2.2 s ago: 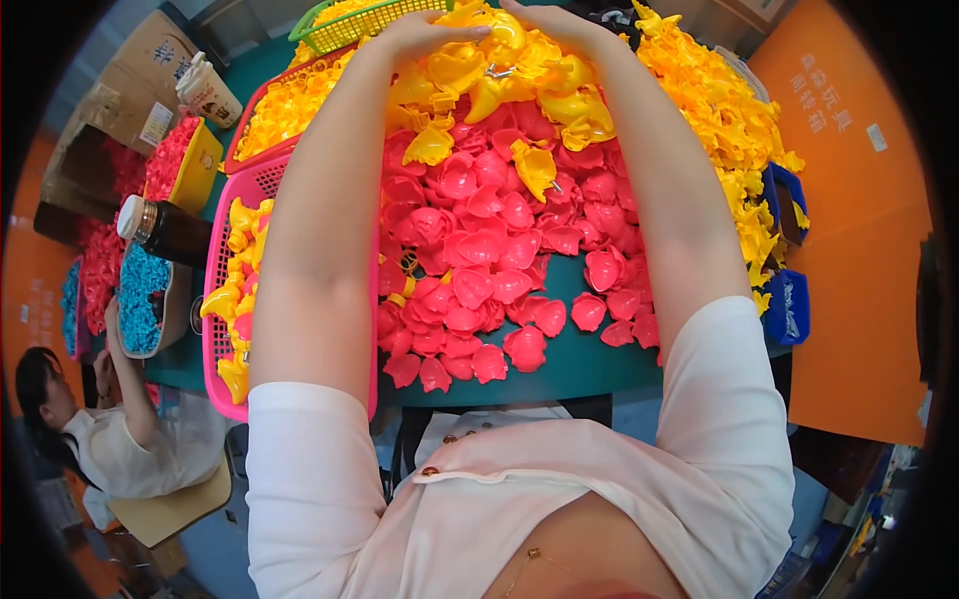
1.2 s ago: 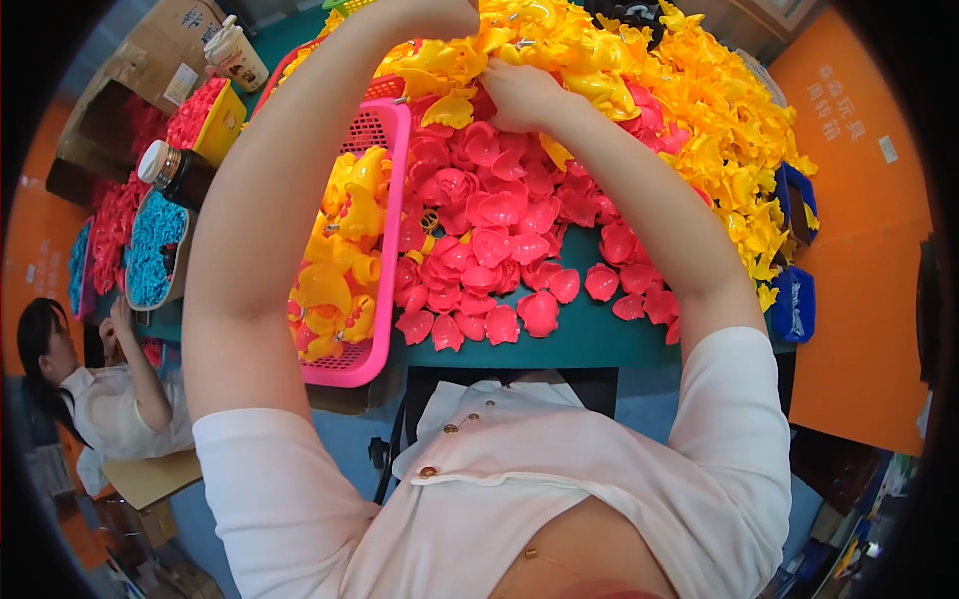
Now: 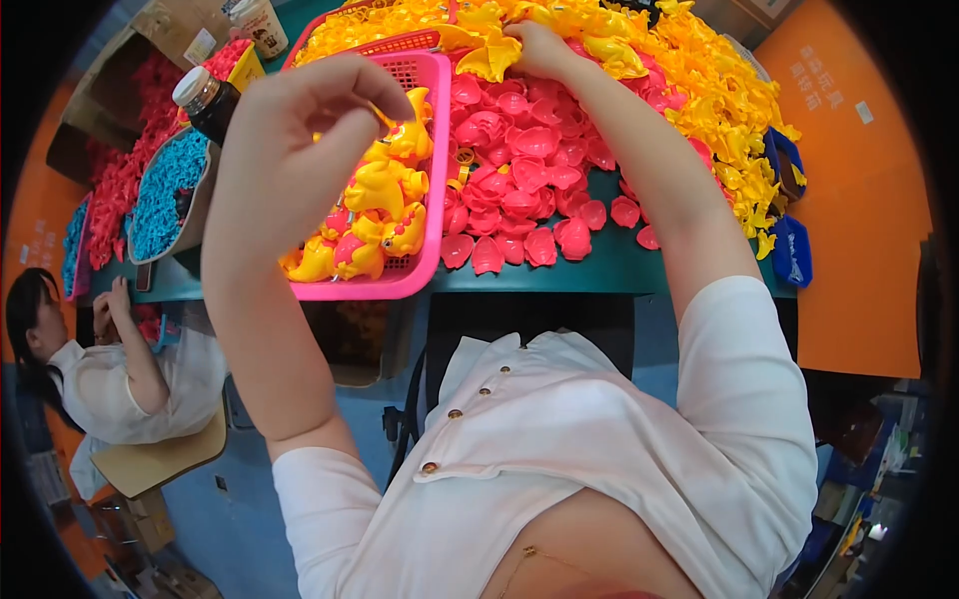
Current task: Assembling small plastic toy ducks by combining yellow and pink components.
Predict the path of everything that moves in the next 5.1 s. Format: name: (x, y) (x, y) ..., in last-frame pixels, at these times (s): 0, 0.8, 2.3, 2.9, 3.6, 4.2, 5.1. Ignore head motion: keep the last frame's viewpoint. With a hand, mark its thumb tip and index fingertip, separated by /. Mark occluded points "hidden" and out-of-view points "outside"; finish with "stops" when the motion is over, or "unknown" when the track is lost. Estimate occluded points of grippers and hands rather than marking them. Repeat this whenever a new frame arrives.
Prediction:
bunch of yellow duck halves: hidden hidden hidden (556, 21) (529, 24) (541, 58) (568, 90)
left hand: (375, 115)/(404, 106) (602, 222)/(608, 222) (647, 244)/(653, 228) outside outside outside (591, 55)/(554, 36)
right hand: (514, 65)/(504, 33) (611, 92)/(602, 54) (727, 191)/(724, 177) outside outside (563, 4)/(579, 13) (606, 44)/(609, 17)

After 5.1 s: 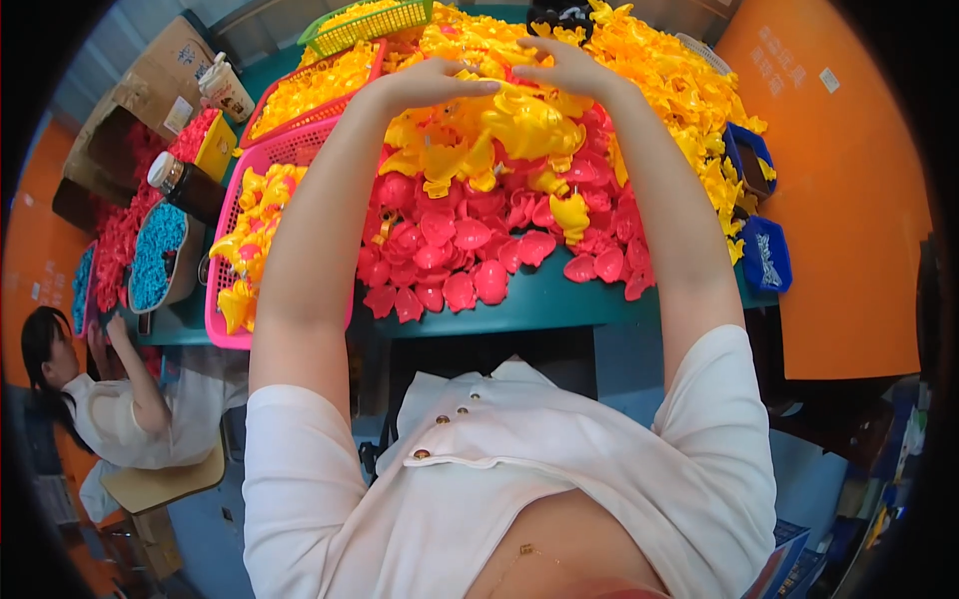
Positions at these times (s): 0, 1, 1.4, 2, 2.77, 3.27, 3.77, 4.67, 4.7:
yellow duck half with metal pin: hidden (520, 174) (505, 254) (456, 286) (523, 333) (534, 322) (534, 310) (511, 305) (512, 306)
bunch of yellow duck halves: (487, 127) (463, 134) stops
left hand: (493, 90)/(468, 76) (475, 263)/(494, 264) (492, 239)/(505, 233) (437, 265)/(455, 254) (518, 310)/(535, 307) (538, 301)/(546, 297) (543, 301)/(540, 285) (511, 293)/(515, 281) (507, 291)/(517, 279)
right hand: (516, 73)/(524, 43) (545, 196)/(541, 183) (544, 276)/(540, 254) (511, 292)/(525, 238) (604, 259)/(608, 247) (584, 265)/(585, 257) (574, 274)/(580, 271) (569, 290)/(574, 279) (571, 285)/(575, 275)

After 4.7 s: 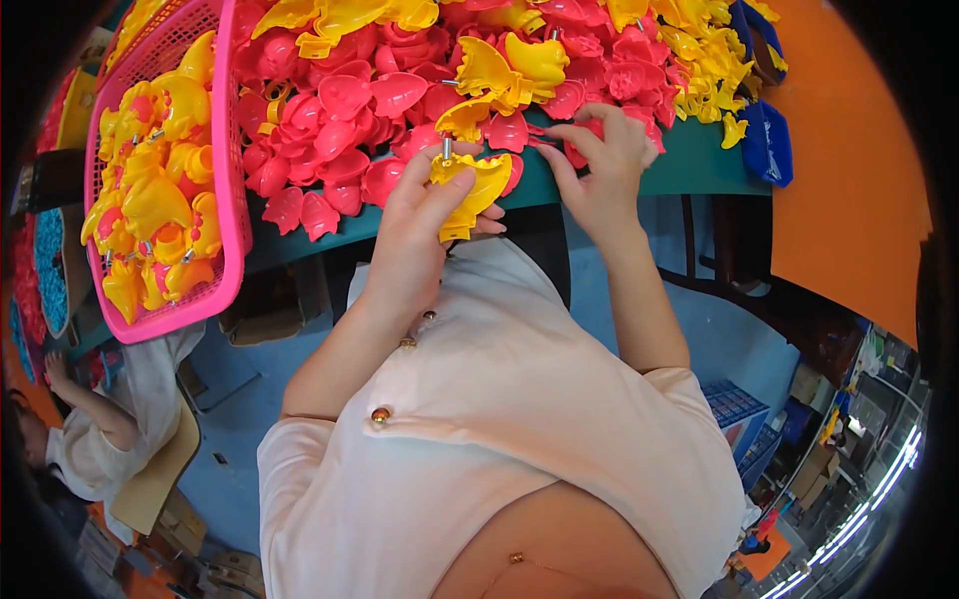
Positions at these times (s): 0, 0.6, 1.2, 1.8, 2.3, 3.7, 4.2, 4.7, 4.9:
yellow duck half with metal pin: (472, 189) (480, 186) (464, 181) (374, 193) (342, 203) (495, 241) (479, 244) (465, 222) (466, 205)
yellow duck half with metal pin: (465, 120) (465, 120) (465, 120) (465, 120) (465, 120) (465, 120) (465, 120) (464, 111) (473, 85)
left hand: (464, 170)/(475, 147) (467, 168)/(485, 139) (457, 168)/(465, 159) (367, 179)/(375, 159) (334, 186)/(342, 173) (495, 203)/(515, 189) (493, 225)/(489, 219) (484, 210)/(471, 193) (489, 203)/(477, 181)
right hand: (548, 151)/(554, 139) (563, 149)/(562, 131) (581, 132)/(593, 115) outside outside (520, 218)/(517, 207) (508, 235)/(503, 228) (487, 128)/(458, 123) (494, 103)/(468, 99)

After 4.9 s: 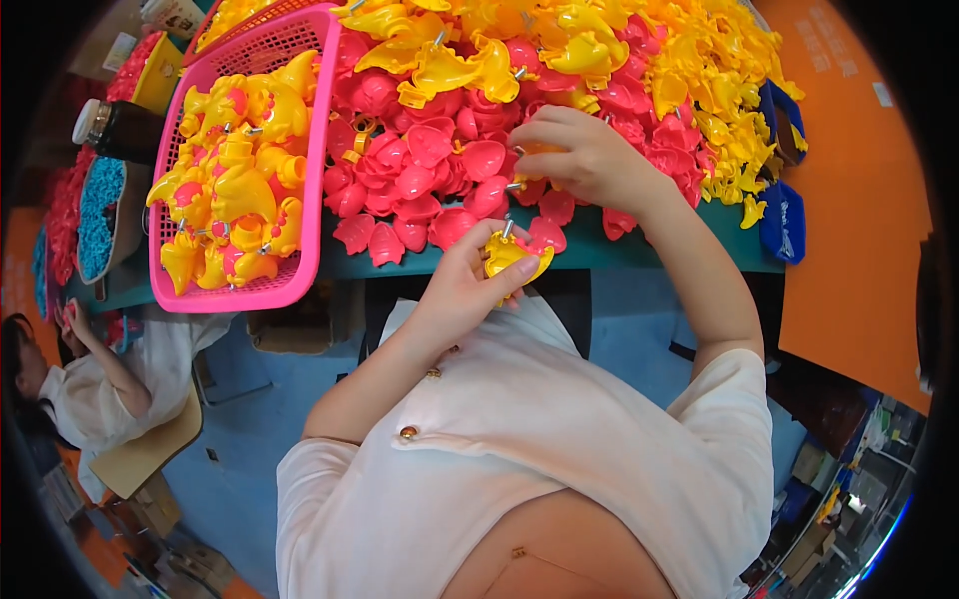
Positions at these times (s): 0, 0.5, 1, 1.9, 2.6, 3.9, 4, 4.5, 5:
yellow duck half with metal pin: (515, 259) (501, 227) (459, 212) (435, 197) (442, 193) (390, 144) stops
yellow duck half with metal pin: (533, 156) (552, 170) (511, 210) (501, 197) (498, 196) (512, 221) (516, 219) (472, 178) (481, 146)
left hand: (536, 260)/(526, 240) (544, 215)/(515, 194) (509, 202)/(488, 176) (488, 189)/(466, 175) (498, 190)/(472, 162) (505, 203)/(503, 183) (499, 202)/(498, 185) (453, 168)/(450, 153) (462, 143)/(456, 116)
right hand: (548, 174)/(528, 168) (564, 162)/(567, 145) (526, 188)/(533, 175) (516, 173)/(515, 152) (516, 172)/(512, 154) (523, 197)/(520, 179) (553, 194)/(554, 180) (584, 138)/(577, 121) (565, 123)/(560, 110)

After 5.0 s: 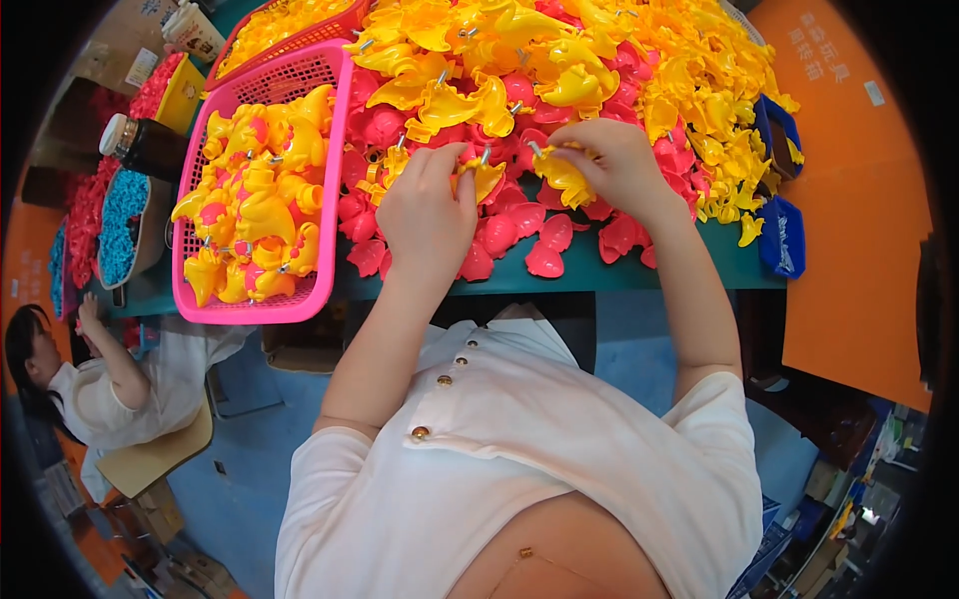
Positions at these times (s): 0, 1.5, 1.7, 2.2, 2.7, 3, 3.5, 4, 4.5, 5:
yellow duck half with metal pin: (482, 177) (531, 196) (531, 196) (531, 196) hidden hidden hidden hidden hidden hidden
yellow duck half with metal pin: (493, 108) (493, 108) (493, 108) (494, 107) (521, 176) (539, 207) hidden hidden hidden hidden
yellow duck half with metal pin: (444, 109) (444, 109) (444, 109) (444, 109) (444, 109) (444, 109) (444, 109) (452, 102) (477, 159) (472, 196)
left hand: (465, 173)/(460, 149) (517, 186)/(512, 162) (493, 192)/(488, 175) (490, 197)/(487, 185) (515, 158)/(517, 156) (542, 201)/(547, 202) (529, 147)/(505, 135) (429, 125)/(411, 114) (460, 136)/(461, 134) (429, 98)/(410, 80)
right hand: (560, 153)/(556, 140) (646, 145)/(623, 147) (610, 114)/(606, 116) (503, 114)/(527, 129) (560, 166)/(565, 158) (584, 167)/(581, 141) (628, 93)/(610, 111) (468, 99)/(485, 88) (679, 94)/(669, 120) (583, 59)/(550, 67)

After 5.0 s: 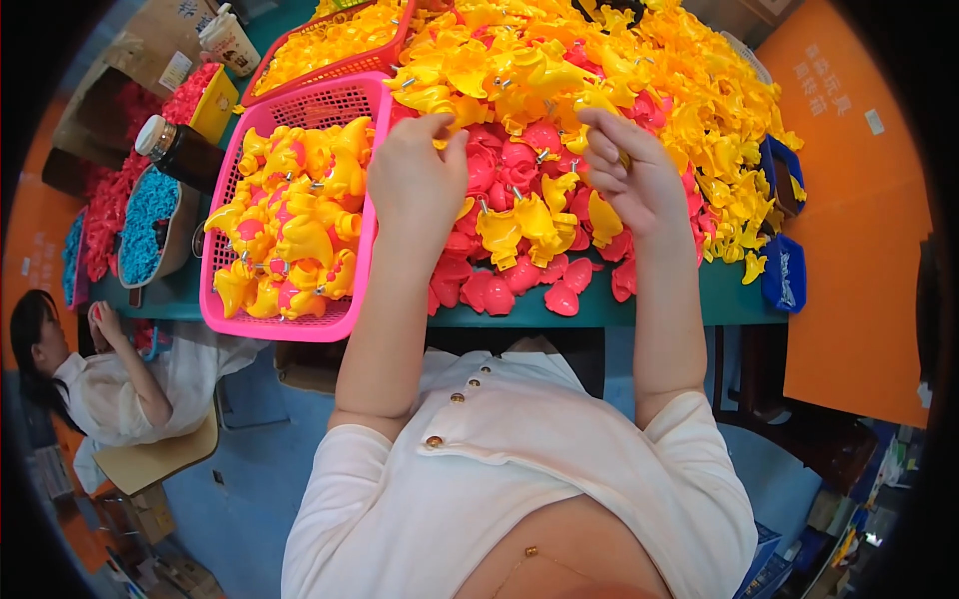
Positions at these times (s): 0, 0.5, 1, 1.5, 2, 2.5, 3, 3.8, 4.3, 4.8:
left hand: (463, 140)/(445, 121) (441, 114)/(422, 90) (428, 127)/(410, 95) (394, 92)/(388, 85) (436, 129)/(420, 110) (461, 146)/(460, 130) (466, 129)/(424, 90) (519, 147)/(465, 100) (462, 150)/(437, 127) (473, 131)/(421, 94)
right hand: (605, 111)/(575, 117) (483, 87)/(497, 97) (559, 165)/(568, 163) (530, 117)/(540, 113) (486, 114)/(499, 107) (432, 55)/(447, 42) (466, 94)/(480, 93) (516, 13)/(493, 24) (410, 98)/(423, 73) (434, 118)/(460, 111)

